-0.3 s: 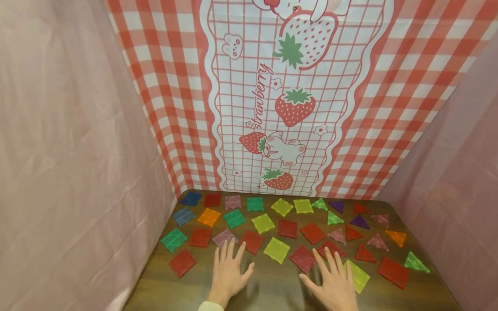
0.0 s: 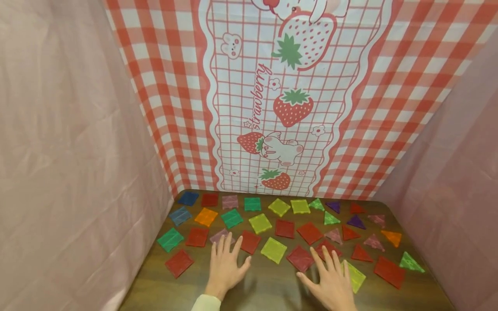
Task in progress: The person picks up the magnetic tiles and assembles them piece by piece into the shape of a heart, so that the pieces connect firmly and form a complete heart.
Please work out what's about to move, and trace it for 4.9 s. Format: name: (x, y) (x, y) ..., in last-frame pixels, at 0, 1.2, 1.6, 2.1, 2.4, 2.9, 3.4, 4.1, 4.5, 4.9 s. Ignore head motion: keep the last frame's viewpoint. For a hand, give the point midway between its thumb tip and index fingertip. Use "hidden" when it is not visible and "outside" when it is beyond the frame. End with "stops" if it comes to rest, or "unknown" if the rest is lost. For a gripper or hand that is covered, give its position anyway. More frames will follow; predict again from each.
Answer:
red square magnetic tile: (250, 242) (251, 238) (250, 239) (249, 243) (249, 245) (253, 248) (252, 248) (255, 249) (257, 255) (257, 255)
left hand: (251, 245) (257, 242) (259, 251) (260, 255) (260, 257) (265, 258) (265, 263) (265, 251) (265, 236) (266, 240)
right hand: (309, 258) (278, 250) (275, 256) (275, 263) (275, 265) (272, 263) (271, 263) (272, 255) (286, 238) (287, 241)

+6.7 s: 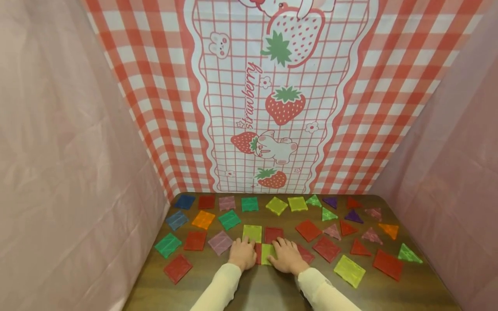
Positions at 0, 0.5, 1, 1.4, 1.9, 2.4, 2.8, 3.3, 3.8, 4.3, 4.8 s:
pink square magnetic tile: (220, 243) (220, 243) (220, 243) (220, 243) (225, 241) (233, 238) (235, 231) (236, 228) (241, 224) stops
left hand: (259, 245) (260, 246) (260, 247) (252, 243) (233, 243) (238, 240) (240, 230) (240, 222) (245, 221) stops

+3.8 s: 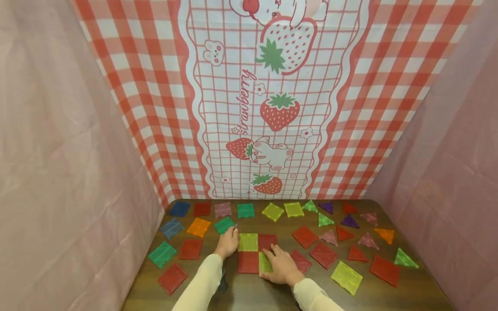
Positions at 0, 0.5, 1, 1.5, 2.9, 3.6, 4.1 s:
yellow square magnetic tile: (265, 263) (265, 263) (265, 263) (265, 263) (265, 263) (265, 263) (277, 265)
dark red square magnetic tile: (301, 261) (301, 261) (301, 261) (293, 256) (281, 235) (278, 235) (286, 238)
left hand: (241, 228) (243, 229) (243, 230) (243, 230) (243, 230) (243, 229) (251, 232)

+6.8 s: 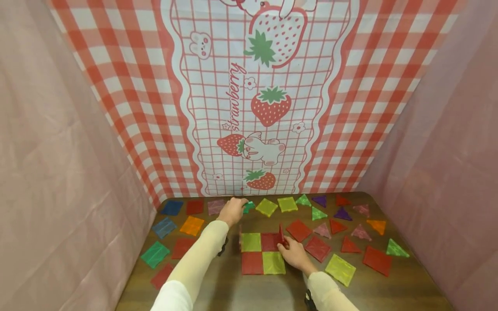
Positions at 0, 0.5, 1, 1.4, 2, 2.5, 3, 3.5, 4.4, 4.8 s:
green square magnetic tile: (248, 206) (255, 222) (254, 228) stops
red square magnetic tile: (299, 231) (299, 231) (299, 231) (299, 231) (299, 231) (295, 229) (294, 230) (294, 229) (277, 212) (269, 220)
left hand: (252, 204) (260, 219) (258, 222) (255, 219) (249, 220) (248, 222) stops
right hand: (285, 239) (285, 239) (286, 240) (285, 239) (286, 241) (300, 222) (299, 229) (298, 230) (283, 208) (274, 217)

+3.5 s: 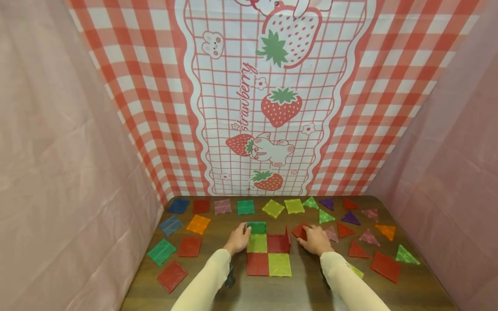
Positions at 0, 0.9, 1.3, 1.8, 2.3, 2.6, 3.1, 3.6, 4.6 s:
red square magnetic tile: (300, 232) (284, 214) (275, 221) (274, 228) stops
red square magnetic tile: (190, 246) (190, 246) (190, 246) (190, 246) (190, 246) (190, 246) (190, 246) (185, 247) (219, 241)
left hand: (253, 224) (251, 224) (251, 224) (251, 225) (252, 225) (252, 226) (251, 229) (214, 236) (225, 241)
right hand: (305, 232) (290, 210) (281, 218) (278, 222) (284, 223) stops

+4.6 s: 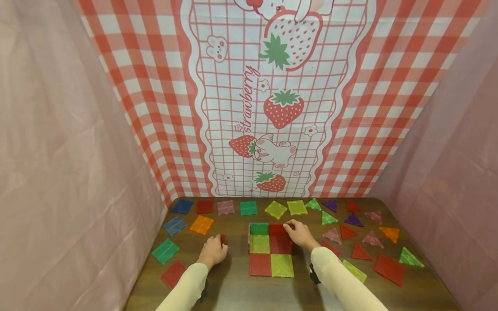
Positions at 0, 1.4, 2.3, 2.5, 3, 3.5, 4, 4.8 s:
pink square magnetic tile: (249, 237) (249, 237) (246, 228) stops
dark red square magnetic tile: (291, 244) (291, 244) (287, 237) (287, 232) stops
red square magnetic tile: (222, 240) (247, 249) (245, 244) (244, 244) (244, 244) (244, 243) stops
dark red square magnetic tile: (331, 249) (331, 249) (331, 249) (331, 249) (331, 249) (323, 250) (321, 250) (301, 245)
left hand: (228, 241) (255, 243) (252, 237) stops
right hand: (289, 225) (288, 223) (288, 221) (289, 222) (312, 232) (329, 252) (326, 256) (303, 242)

